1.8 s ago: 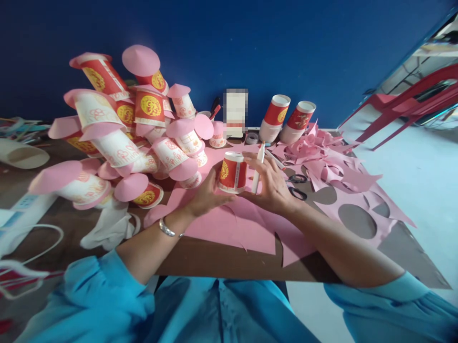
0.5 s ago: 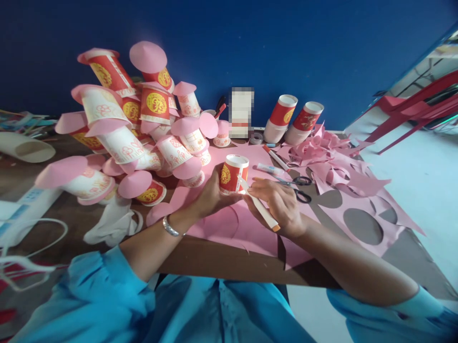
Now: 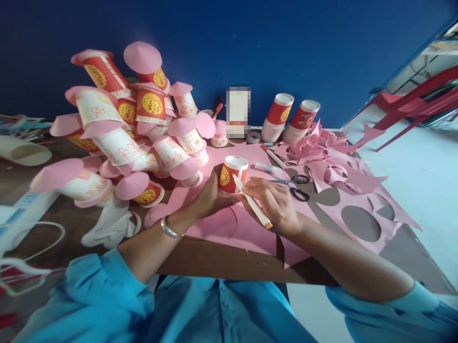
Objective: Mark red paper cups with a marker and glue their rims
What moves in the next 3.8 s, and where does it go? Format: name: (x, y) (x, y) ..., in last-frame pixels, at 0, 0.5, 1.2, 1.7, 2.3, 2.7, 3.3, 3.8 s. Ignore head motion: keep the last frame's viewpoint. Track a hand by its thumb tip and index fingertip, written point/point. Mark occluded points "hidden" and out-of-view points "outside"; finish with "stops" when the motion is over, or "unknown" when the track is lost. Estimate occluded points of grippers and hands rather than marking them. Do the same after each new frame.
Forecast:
white glue tube with orange end: (255, 207) (259, 203) (262, 197) (261, 198) (260, 203) (251, 214) (252, 208) (249, 210)
right hand: (242, 196)/(240, 196) (246, 191)/(245, 193) (249, 187)/(247, 186) (247, 190)/(245, 189) (245, 192)/(246, 194) (237, 204)/(237, 201) (239, 197)/(239, 195) (237, 200)/(238, 202)

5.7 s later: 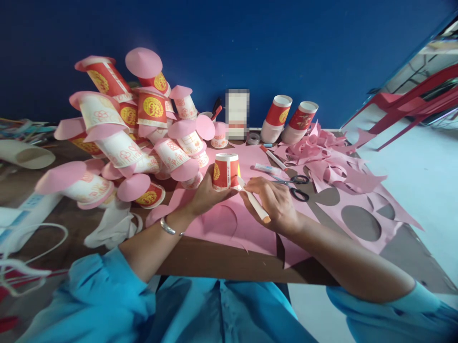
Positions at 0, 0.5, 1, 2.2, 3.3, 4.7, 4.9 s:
white glue tube with orange end: (255, 203) (258, 214) (250, 211) (255, 204) (259, 207) (254, 207) (253, 208)
right hand: (246, 193)/(241, 193) (241, 202)/(241, 202) (239, 201)/(237, 200) (244, 193)/(241, 194) (246, 195)/(243, 195) (243, 196)/(243, 200) (242, 198)/(241, 200)

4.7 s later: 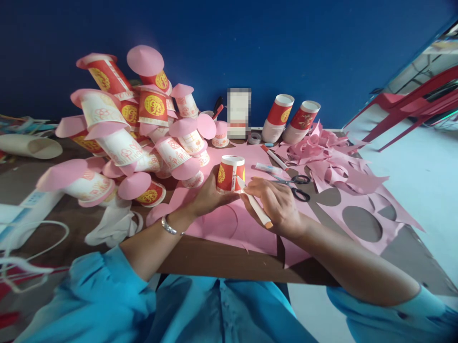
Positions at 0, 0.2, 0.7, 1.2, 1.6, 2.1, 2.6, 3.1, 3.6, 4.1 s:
white glue tube with orange end: (255, 207) (254, 208) (261, 211) (259, 209) (260, 204) (264, 175) (255, 178) (257, 178) (255, 177) (257, 174)
right hand: (244, 195)/(244, 199) (243, 197)/(242, 200) (245, 198)/(242, 197) (244, 198)/(240, 196) (246, 196)/(240, 188) (250, 184)/(244, 177) (236, 188)/(239, 174) (244, 180)/(241, 170) (237, 188)/(242, 166) (240, 185)/(243, 163)

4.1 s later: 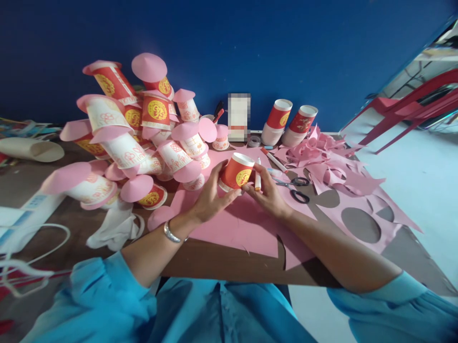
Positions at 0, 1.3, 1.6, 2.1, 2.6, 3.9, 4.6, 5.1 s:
red paper cup with gold emblem: (236, 172) (232, 173) (232, 174) (236, 173) (237, 176) (236, 176) (228, 167) (234, 168)
white glue tube with orange end: (258, 176) (256, 179) (255, 180) (256, 179) (255, 178) (258, 176) (260, 169) (256, 164)
left hand: (242, 191)/(230, 161) (246, 194)/(225, 161) (244, 192)/(225, 161) (243, 192)/(227, 158) (244, 195)/(229, 160) (243, 195)/(226, 167) (239, 182)/(216, 159) (236, 184)/(221, 157)
right hand: (241, 187)/(244, 165) (243, 187)/(240, 170) (239, 192)/(239, 171) (241, 187)/(241, 168) (239, 192)/(243, 167) (243, 185)/(245, 161) (243, 173)/(249, 156) (239, 169)/(246, 149)

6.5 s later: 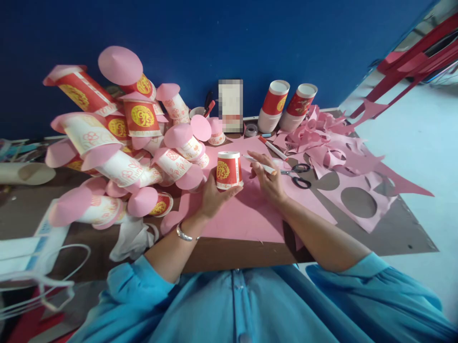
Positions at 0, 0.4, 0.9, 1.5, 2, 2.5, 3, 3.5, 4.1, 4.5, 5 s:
red paper cup with gold emblem: (228, 171) (228, 170) (229, 170) (227, 169) (227, 168) (228, 168) (230, 169) (237, 168) (235, 170) (231, 170) (228, 170)
white glue tube with orange end: (263, 167) (267, 163) (267, 162) (269, 165) (259, 178) (263, 174) (247, 164) (259, 159) (254, 159) stops
left hand: (243, 185)/(227, 169) (244, 186)/(225, 167) (243, 185)/(222, 166) (244, 183)/(223, 168) (241, 184)/(222, 167) (242, 184)/(221, 167) (243, 184)/(220, 161) (236, 185)/(226, 162) (240, 188)/(230, 166) (242, 189)/(225, 165) (244, 189)/(221, 166)
right hand: (254, 162)/(245, 155) (258, 157)/(254, 155) (260, 157)/(256, 153) (262, 162)/(257, 158) (248, 185)/(242, 172) (254, 182)/(242, 171) (228, 175)/(233, 150) (246, 162)/(237, 153) (244, 167)/(236, 151) (242, 167)/(237, 153) (241, 168)/(235, 159)

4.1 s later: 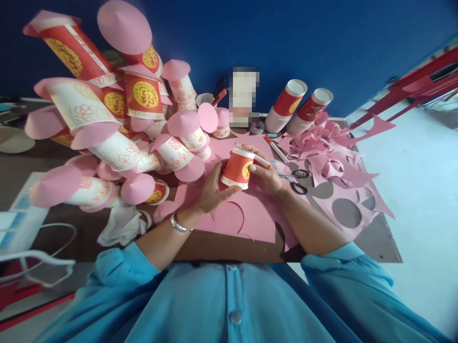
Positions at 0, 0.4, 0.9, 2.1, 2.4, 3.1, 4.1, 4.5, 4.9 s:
white glue tube with orange end: (259, 160) (258, 160) (256, 162) (257, 165) (257, 165) (250, 149) (248, 151) (256, 151) (266, 152)
left hand: (241, 187)/(233, 162) (243, 188)/(228, 161) (244, 188)/(223, 161) (247, 194)/(225, 159) (248, 194)/(224, 158) (241, 185)/(232, 160) (239, 182)/(229, 162) (240, 186)/(230, 164) (251, 186)/(244, 168)
right hand: (248, 167)/(241, 148) (246, 167)/(242, 151) (244, 167)/(239, 156) (247, 168)/(238, 156) (247, 168)/(238, 155) (252, 161)/(239, 149) (239, 160)/(240, 138) unknown

